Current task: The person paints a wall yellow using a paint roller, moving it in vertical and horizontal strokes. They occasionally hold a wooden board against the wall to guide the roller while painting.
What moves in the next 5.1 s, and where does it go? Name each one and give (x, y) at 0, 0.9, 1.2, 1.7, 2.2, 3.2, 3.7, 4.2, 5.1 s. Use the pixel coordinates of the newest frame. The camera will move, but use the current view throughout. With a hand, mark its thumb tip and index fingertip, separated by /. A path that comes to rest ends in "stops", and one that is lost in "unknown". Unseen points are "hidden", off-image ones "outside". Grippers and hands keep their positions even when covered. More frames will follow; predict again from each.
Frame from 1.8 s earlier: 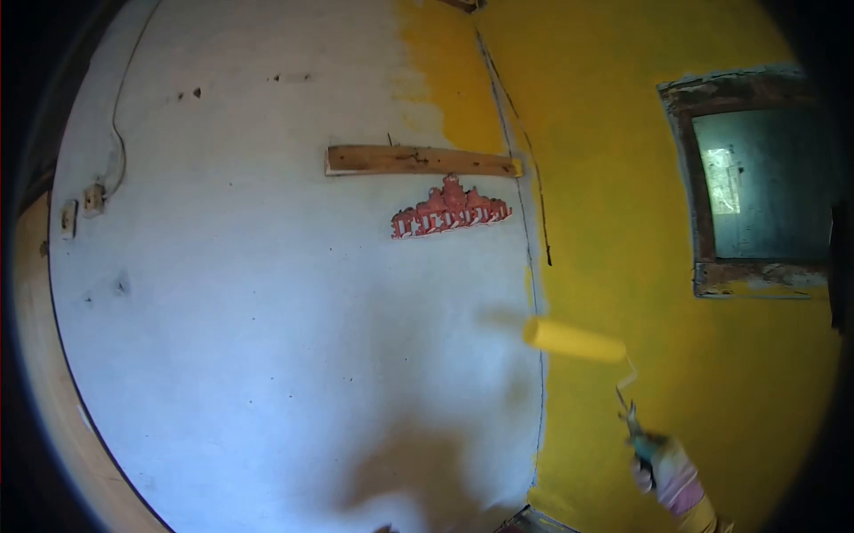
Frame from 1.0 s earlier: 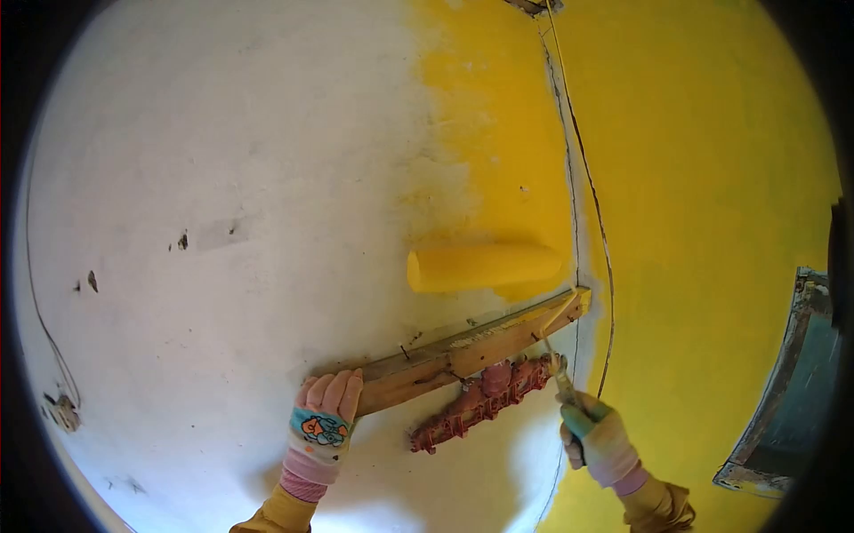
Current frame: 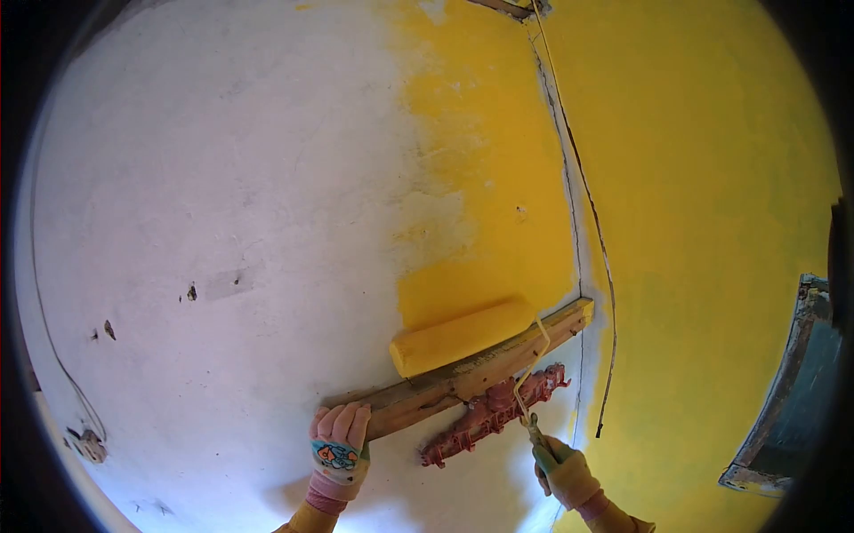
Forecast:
yellow paint roller: (494, 352) (464, 89) (470, 124) (442, 43) (488, 201) (503, 207) (499, 209) (503, 212) (528, 237)
left hand: (361, 430)/(368, 412) (362, 434)/(368, 414) (362, 431)/(368, 414) (362, 431)/(367, 415) (364, 429)/(369, 415) (514, 242)/(527, 246) (527, 254)/(540, 257) (533, 256)/(541, 264) (550, 283)/(558, 289)
right hand: (535, 452)/(530, 448) (517, 177)/(511, 181) (534, 211)/(529, 198) (501, 108)/(495, 107) (543, 304)/(539, 283) (548, 334)/(543, 311) (551, 357)/(547, 335) (549, 366)/(547, 346) (563, 350)/(561, 320)

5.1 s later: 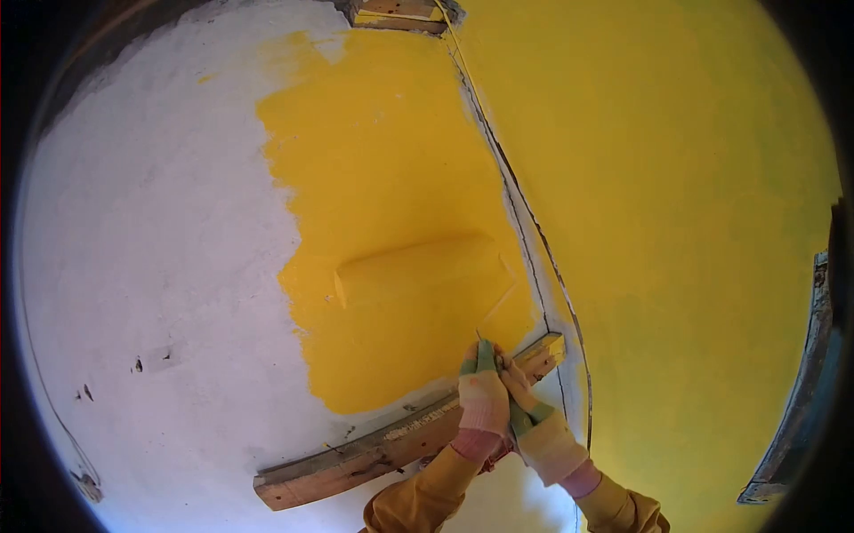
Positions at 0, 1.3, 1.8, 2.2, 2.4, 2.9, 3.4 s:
yellow paint roller: (446, 285) (377, 115) (370, 89) (369, 82) (378, 111) (346, 50) (310, 52)
left hand: (483, 334)/(493, 339) (443, 398)/(441, 365) (458, 452)/(442, 412) (412, 474)/(407, 423) (354, 461)/(361, 432) (308, 486)/(267, 453) (300, 491)/(293, 471)
right hand: (501, 413)/(495, 379) (449, 204)/(435, 170) (434, 158)/(421, 141) (435, 151)/(423, 139) (448, 175)/(437, 155) (400, 85)/(390, 83) (369, 95)/(364, 84)

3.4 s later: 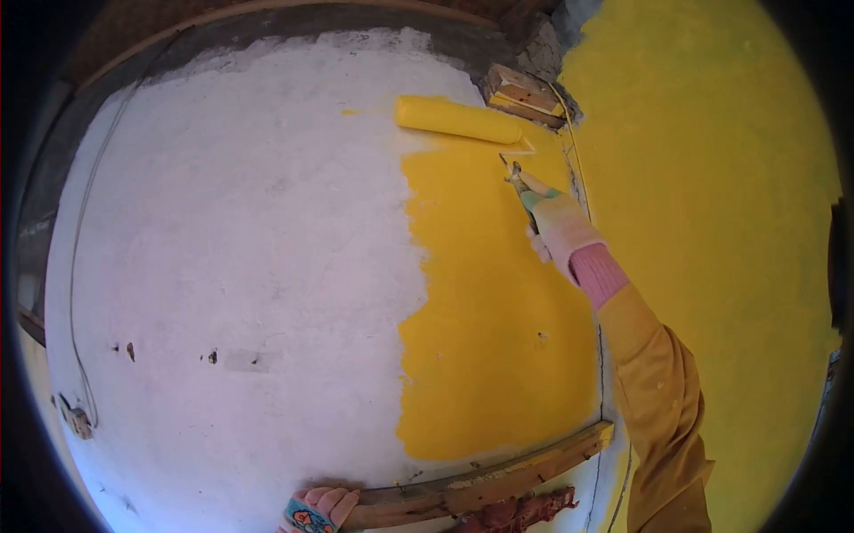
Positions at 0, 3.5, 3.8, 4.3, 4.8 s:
yellow paint roller: (483, 139) hidden (458, 152) (456, 126) (381, 82)

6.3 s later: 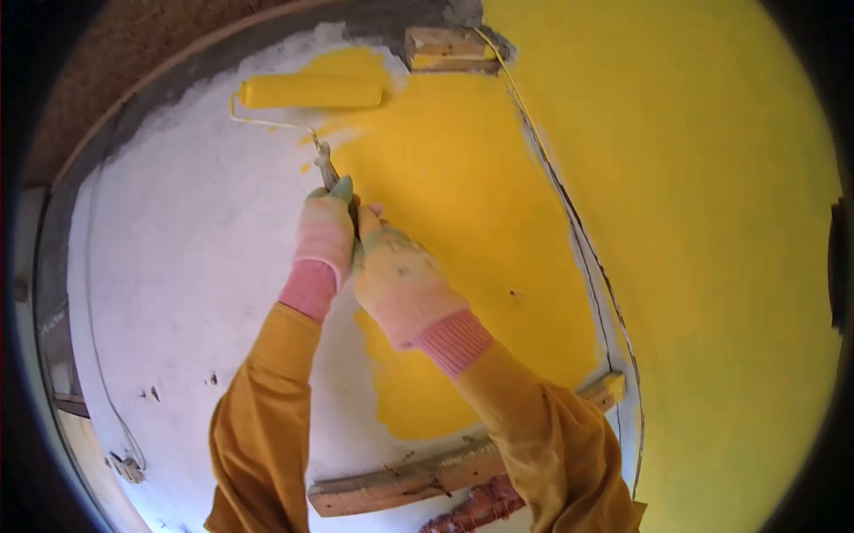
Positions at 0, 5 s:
yellow paint roller: (310, 115) (376, 168)
left hand: (345, 172)/(352, 185) (389, 238)/(400, 261)
right hand: (364, 263)/(375, 211) (552, 530)/(546, 518)

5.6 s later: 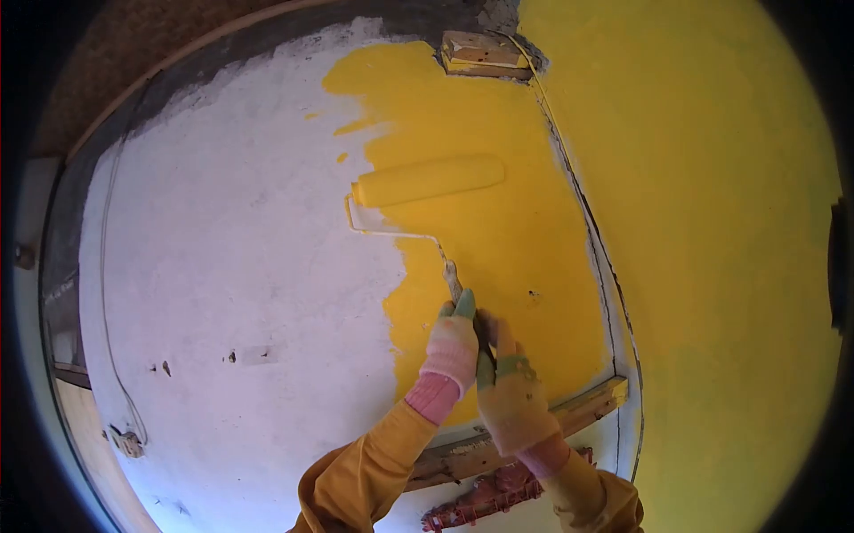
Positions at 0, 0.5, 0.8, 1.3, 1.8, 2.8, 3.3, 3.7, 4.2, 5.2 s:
yellow paint roller: (427, 211) (430, 208) (412, 199) (419, 231) (417, 227) (479, 274) (513, 409) (506, 441) (501, 427) (410, 184)
left hand: (464, 296)/(471, 305) (479, 267)/(490, 278) (455, 248)/(463, 264) (453, 286)/(464, 306) (465, 285)/(476, 306) (532, 343)/(516, 340) (506, 518)/(497, 486) (402, 531)/(400, 513) (339, 496)/(325, 473) (357, 489)/(349, 472)
right hand: (504, 386)/(495, 356) (490, 357)/(487, 333) (480, 345)/(477, 302) (472, 368)/(470, 325) (479, 376)/(477, 331) (510, 405)/(513, 391) (552, 510)/(547, 502) outside/(544, 515) outside/(530, 510) (468, 263)/(467, 240)

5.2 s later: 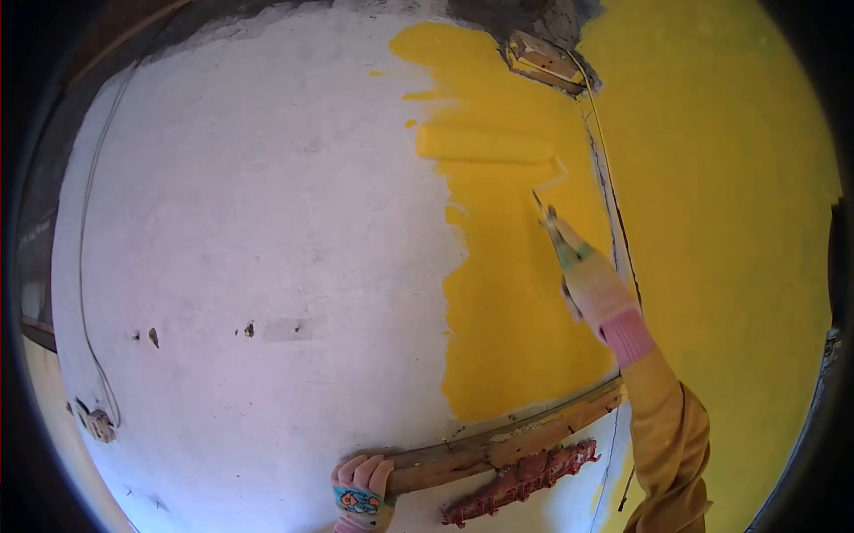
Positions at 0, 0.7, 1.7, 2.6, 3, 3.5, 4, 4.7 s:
yellow paint roller: (512, 168) (501, 167) (537, 188) (535, 239) (520, 199) (529, 392) (550, 321) (542, 316)
right hand: (564, 252)/(554, 232) (558, 249)/(550, 232) (582, 294)/(574, 254) (583, 349)/(583, 325) (564, 306)/(564, 280) (554, 494)/(561, 469) (576, 448)/(577, 422) (583, 435)/(578, 404)

